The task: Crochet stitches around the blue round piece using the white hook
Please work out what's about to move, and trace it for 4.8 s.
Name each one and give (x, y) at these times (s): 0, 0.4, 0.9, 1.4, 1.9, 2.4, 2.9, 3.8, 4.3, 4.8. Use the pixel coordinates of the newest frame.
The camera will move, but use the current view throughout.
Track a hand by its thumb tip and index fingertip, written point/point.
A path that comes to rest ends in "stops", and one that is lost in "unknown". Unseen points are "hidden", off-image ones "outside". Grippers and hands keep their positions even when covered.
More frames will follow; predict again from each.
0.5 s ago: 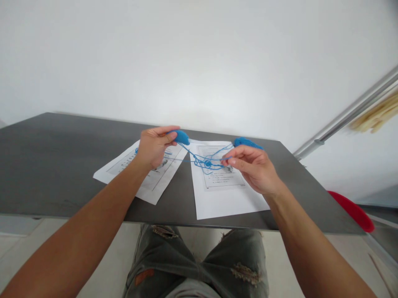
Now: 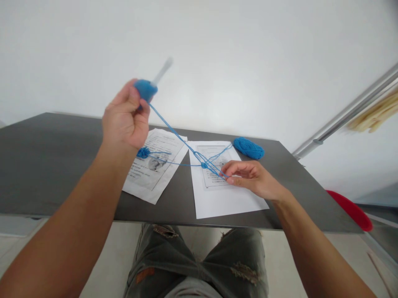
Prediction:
blue crochet piece with white hook: (146, 89) (107, 72) (99, 75) (137, 124) (166, 160) (161, 154) (158, 151) (159, 152) (158, 153) (166, 158)
left hand: (140, 90)/(134, 82) (99, 76)/(91, 64) (89, 77)/(84, 66) unknown
right hand: (227, 180)/(229, 181) (240, 161)/(248, 163) (222, 161)/(228, 150) (193, 163)/(198, 164) (200, 146)/(205, 149) (211, 141)/(215, 145) (220, 147)/(226, 147) (200, 140)/(202, 141) (203, 147)/(199, 142) (198, 151)/(204, 160)

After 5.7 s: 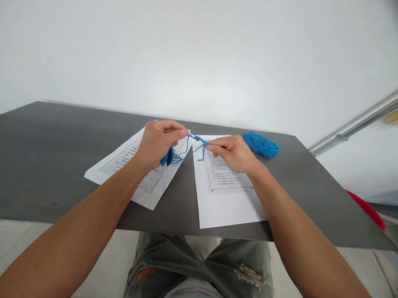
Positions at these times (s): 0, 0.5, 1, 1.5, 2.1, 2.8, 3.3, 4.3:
blue crochet piece with white hook: (167, 156) (158, 148) (165, 155) (172, 163) (172, 162) (171, 165) (182, 166) (162, 150)
left hand: (189, 134)/(188, 135) (175, 122)/(166, 129) (189, 134)/(164, 138) (198, 147)/(186, 139) (194, 141)/(191, 140) (194, 147)/(190, 143) (204, 152)/(205, 149) (180, 123)/(172, 124)
right hand: (206, 146)/(212, 157) (220, 146)/(232, 156) unknown

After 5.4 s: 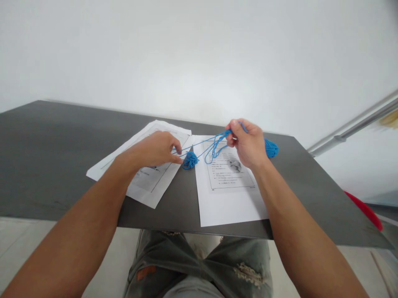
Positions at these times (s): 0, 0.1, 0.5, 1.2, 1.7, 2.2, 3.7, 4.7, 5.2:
blue crochet piece with white hook: (152, 160) (151, 162) (147, 148) (147, 143) (133, 155) hidden (146, 149) stops
small tangled bundle of blue yarn: (190, 160) (192, 159) (206, 158) (297, 118) (325, 153) (278, 163) hidden (260, 163) (295, 125)
left hand: (181, 160)/(177, 156) (183, 149)/(176, 154) (176, 115)/(170, 129) (165, 115)/(160, 123) (148, 140)/(143, 142) (154, 145)/(148, 143) (194, 149)/(192, 152) (187, 147)/(188, 136) (191, 147)/(189, 148)
right hand: (231, 116)/(229, 130) (246, 107)/(240, 129) (235, 117)/(242, 121) (279, 126)/(280, 123) (305, 152)/(310, 156) unknown

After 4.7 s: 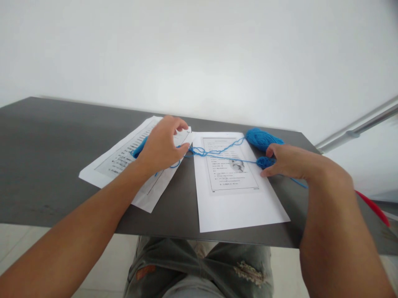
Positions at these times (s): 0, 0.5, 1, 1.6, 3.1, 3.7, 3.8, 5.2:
small tangled bundle of blue yarn: (265, 162) (312, 120) (321, 120) (333, 120) hidden hidden hidden (252, 157)
left hand: (186, 146)/(187, 133) (190, 146)/(188, 147) (180, 135)/(172, 129) (168, 131)/(156, 121) (158, 133)/(151, 113) (211, 157)/(211, 156) (207, 154)/(208, 159) (181, 115)/(176, 121)
right hand: (261, 172)/(265, 161) (294, 131)/(304, 124) (311, 133)/(324, 128) (324, 132)/(332, 127) unknown

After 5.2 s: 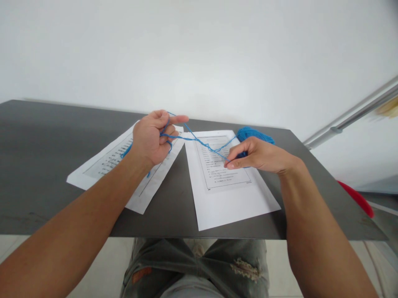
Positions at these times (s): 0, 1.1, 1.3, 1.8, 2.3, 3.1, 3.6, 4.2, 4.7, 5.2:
small tangled bundle of blue yarn: (241, 155) (227, 158) (227, 158) (227, 158) (227, 158) (226, 155) (254, 142) (305, 165) (248, 176) (260, 170)
left hand: (171, 115)/(166, 121) (171, 115)/(165, 119) (171, 116)/(165, 119) (192, 126)/(183, 128) (202, 138)/(193, 138) (196, 128)/(185, 130) (185, 126)/(177, 127) (184, 127)/(177, 128) (182, 122)/(173, 124) (180, 134)/(172, 127)
right hand: (226, 169)/(225, 169) (224, 148)/(221, 115) (225, 156)/(234, 109) (245, 181)/(260, 136) (246, 168)/(239, 173) (214, 158)/(220, 149) (247, 139)/(244, 121) (285, 149)/(276, 137) (238, 182)/(227, 167) (239, 170)/(233, 166)

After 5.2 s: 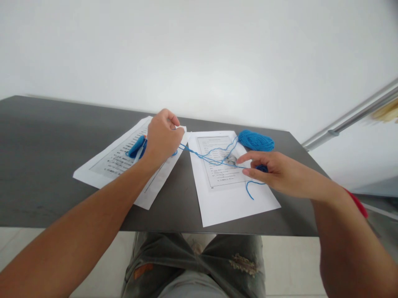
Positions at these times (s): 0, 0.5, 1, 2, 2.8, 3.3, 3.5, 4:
small tangled bundle of blue yarn: (261, 169) (228, 181) (228, 181) (259, 129) (292, 142) (235, 174) (224, 178) (224, 178)
left hand: (185, 133)/(177, 126) (180, 132)/(179, 129) (178, 130)/(178, 127) (182, 130)/(180, 129) (187, 134)/(186, 133) (188, 126)/(187, 121) (190, 124)/(188, 119) (201, 135)/(197, 130)
right hand: (241, 168)/(234, 165) (229, 154)/(227, 155) (232, 156)/(234, 161) (248, 132)/(251, 134) (273, 143)/(278, 144) (227, 179)/(227, 178) (217, 176)/(217, 171) (202, 128)/(214, 132)

